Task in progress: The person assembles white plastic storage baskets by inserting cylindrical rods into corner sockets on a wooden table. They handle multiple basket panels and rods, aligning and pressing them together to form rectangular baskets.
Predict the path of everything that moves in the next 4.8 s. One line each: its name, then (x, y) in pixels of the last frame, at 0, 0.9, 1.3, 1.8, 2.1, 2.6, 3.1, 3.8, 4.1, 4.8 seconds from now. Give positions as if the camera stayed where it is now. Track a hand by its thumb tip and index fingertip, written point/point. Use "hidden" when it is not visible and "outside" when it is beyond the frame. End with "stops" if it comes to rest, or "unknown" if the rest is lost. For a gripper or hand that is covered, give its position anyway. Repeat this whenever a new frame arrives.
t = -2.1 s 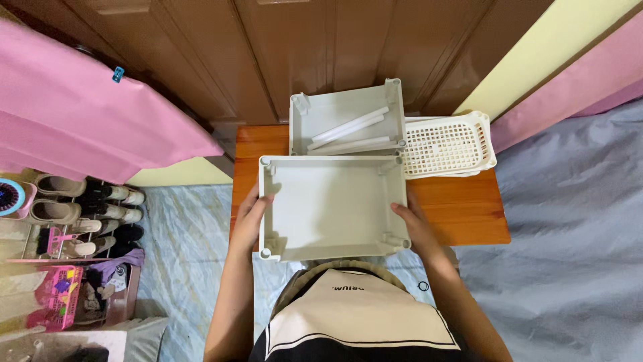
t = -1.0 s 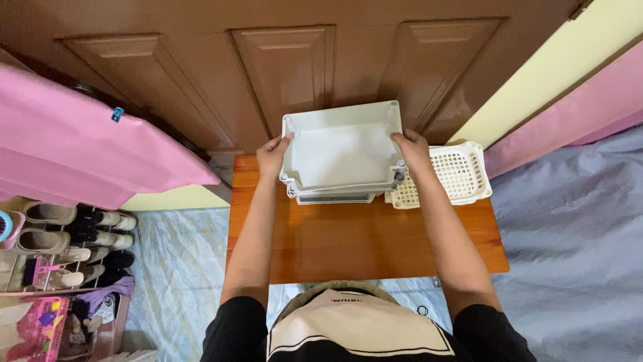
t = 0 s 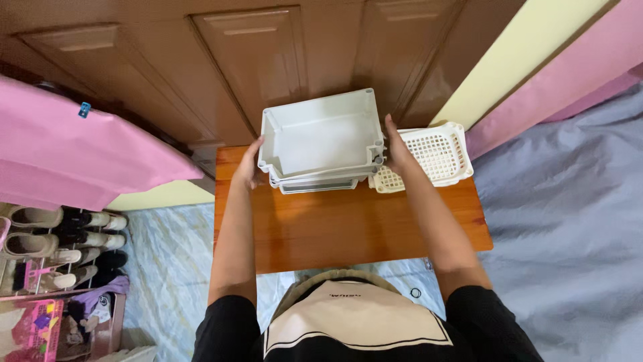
white solid plastic tray: (321, 135) (300, 139) (302, 129) stops
stack of white plastic trays: (321, 182) (305, 185) (308, 173) stops
left hand: (261, 140)/(273, 143) (240, 149)/(261, 153) (219, 184)/(232, 182) (346, 190)/(345, 186) (389, 168)/(367, 154) (375, 169)/(368, 152) (375, 173)/(366, 159) (378, 169)/(372, 157) stops
right hand: (389, 118)/(374, 125) (360, 126)/(348, 130) (386, 130)/(382, 132) (459, 139)/(473, 133) (452, 149)/(453, 144) (446, 159)/(448, 147) (450, 161)/(451, 146) (454, 153)/(459, 139) (453, 151)/(459, 139) (455, 148)/(457, 145)

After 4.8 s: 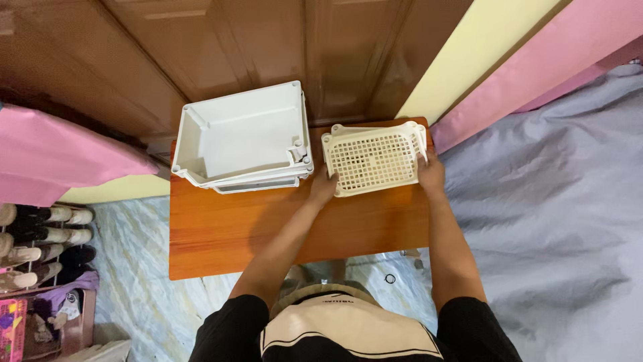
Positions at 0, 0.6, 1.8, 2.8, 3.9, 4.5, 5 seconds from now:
cream perforated basket: (374, 162) (378, 163) (368, 201) (313, 224) (315, 221) (316, 230) (326, 222)
left hand: (338, 172)/(334, 162) (332, 165)/(332, 159) (313, 205)/(314, 204) (257, 229)/(266, 226) (258, 223)/(271, 224) (256, 222)/(271, 226) (250, 225)/(272, 222)
right hand: (418, 150)/(421, 146) (419, 150)/(423, 156) (419, 191)/(425, 200) (379, 205)/(381, 215) (384, 198)/(376, 168) (392, 202)/(382, 213) (400, 162)/(384, 172)

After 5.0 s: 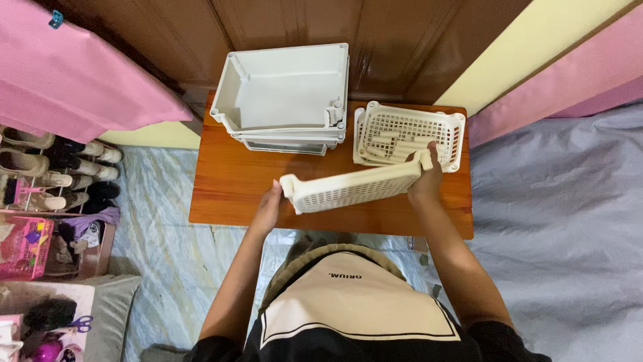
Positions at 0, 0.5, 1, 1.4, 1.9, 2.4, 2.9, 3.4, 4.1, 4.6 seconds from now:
cream perforated basket: (357, 187) (346, 182) (334, 188) (304, 193) (289, 192) (290, 191) (296, 191) (293, 191) (297, 192) (305, 189)
short cream plastic rod: (378, 152) (378, 152) (378, 152) (378, 152) (378, 152) (373, 132) (381, 157) (333, 175) (316, 170) (322, 172)
left hand: (275, 183)/(295, 185) (275, 170)/(294, 178) (278, 174)/(292, 184) (268, 183)/(280, 195) (259, 185)/(273, 193) (260, 185)/(274, 192) (271, 183)/(284, 192) (290, 186)/(293, 190) (300, 187)/(303, 187) (308, 194)/(309, 195)
right hand: (436, 143)/(417, 150) (421, 140)/(400, 140) (393, 146)/(379, 148) (397, 144)/(390, 144) (387, 140)/(385, 132) (375, 140)/(377, 136) (388, 161)/(375, 154) (336, 187)/(336, 167) (322, 185)/(324, 165) (321, 179)/(326, 178)

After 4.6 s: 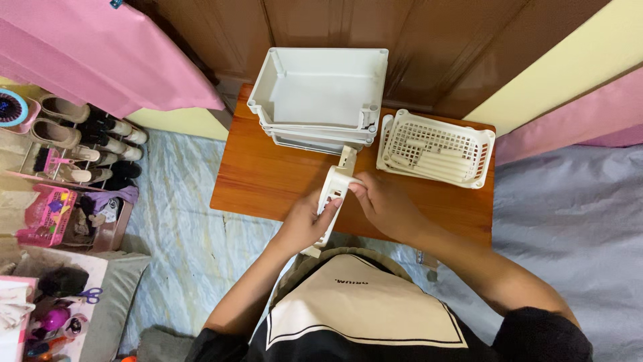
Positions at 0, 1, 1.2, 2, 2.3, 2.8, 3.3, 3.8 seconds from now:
cream perforated basket: (335, 195) (327, 186) (320, 183) (316, 200) (324, 206) (336, 199) (343, 203) (331, 207)
short cream plastic rod: (353, 181) (354, 187) (347, 176) (342, 187) (353, 199) (359, 196) (368, 212) (354, 207)
left hand: (338, 201)/(337, 201) (331, 198)/(329, 192) (329, 192)/(327, 185) (324, 198)/(322, 200) (332, 206)/(333, 204) (343, 208)/(339, 207) (343, 216)/(345, 208) (330, 211)/(332, 207)
right hand: (352, 188)/(355, 187) (355, 181)/(357, 197) (349, 184)/(357, 177) (340, 198)/(354, 191) (352, 190)/(356, 209) (355, 202)/(367, 202) (369, 197)/(365, 226) (394, 168)/(396, 171)

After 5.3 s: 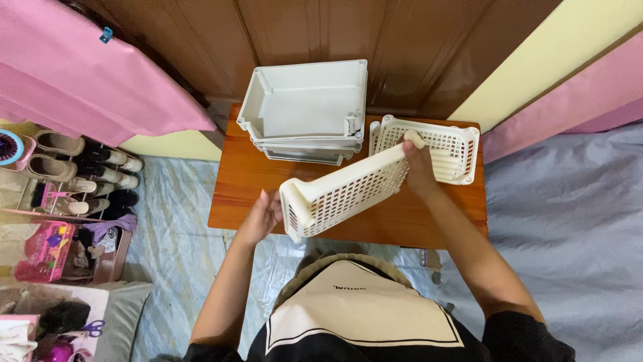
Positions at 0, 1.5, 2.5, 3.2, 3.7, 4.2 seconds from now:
cream perforated basket: (352, 188) (328, 198) (328, 192) (332, 193) (331, 193) (337, 196)
short cream plastic rod: (304, 216) (277, 266) (277, 272) (279, 276) (279, 279) (285, 275)
left hand: (260, 191)/(297, 190) (324, 210)/(317, 206) (321, 213)/(318, 192) (327, 218)/(329, 194) (327, 217)/(331, 194) (332, 220)/(334, 198)
right hand: (408, 144)/(398, 145) (392, 160)/(394, 155) (366, 190)/(371, 177) (360, 193)/(371, 176) (357, 192)/(370, 179) (371, 173)/(362, 195)

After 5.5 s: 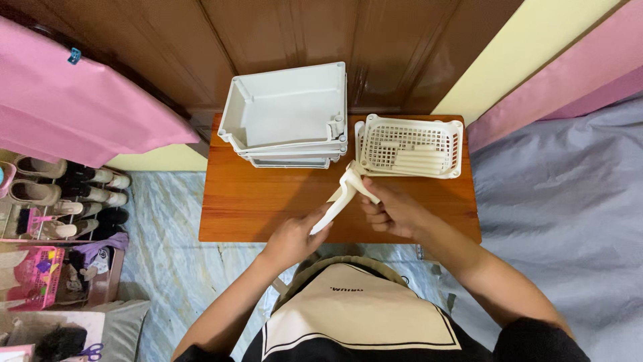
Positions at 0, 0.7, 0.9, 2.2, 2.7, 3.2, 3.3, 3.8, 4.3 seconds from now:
cream perforated basket: (336, 203) (334, 203) (330, 197) (333, 197) (329, 202) (333, 202) (332, 202) (315, 200) (317, 198)
short cream plastic rod: (280, 287) (277, 284) (276, 274) hidden (301, 263) (317, 259) (318, 257) (309, 249) (315, 253)
short cream plastic rod: (367, 192) (365, 192) (364, 190) (354, 195) (338, 216) (325, 236) (323, 237) (315, 238) (317, 239)
left hand: (328, 227)/(332, 203) (325, 228)/(328, 205) (322, 222)/(324, 200) (324, 228)/(319, 207) (290, 191)/(319, 196) (338, 195)/(335, 195) (333, 197)/(331, 195) (316, 196)/(316, 200) (316, 196)/(317, 192)
right hand: (366, 180)/(363, 198) (368, 178)/(368, 203) (368, 174)/(367, 202) (373, 155)/(362, 166) (367, 153)/(362, 162) (354, 163)/(350, 166) (362, 154)/(354, 158) (394, 146)/(392, 138) (382, 140)/(386, 133)

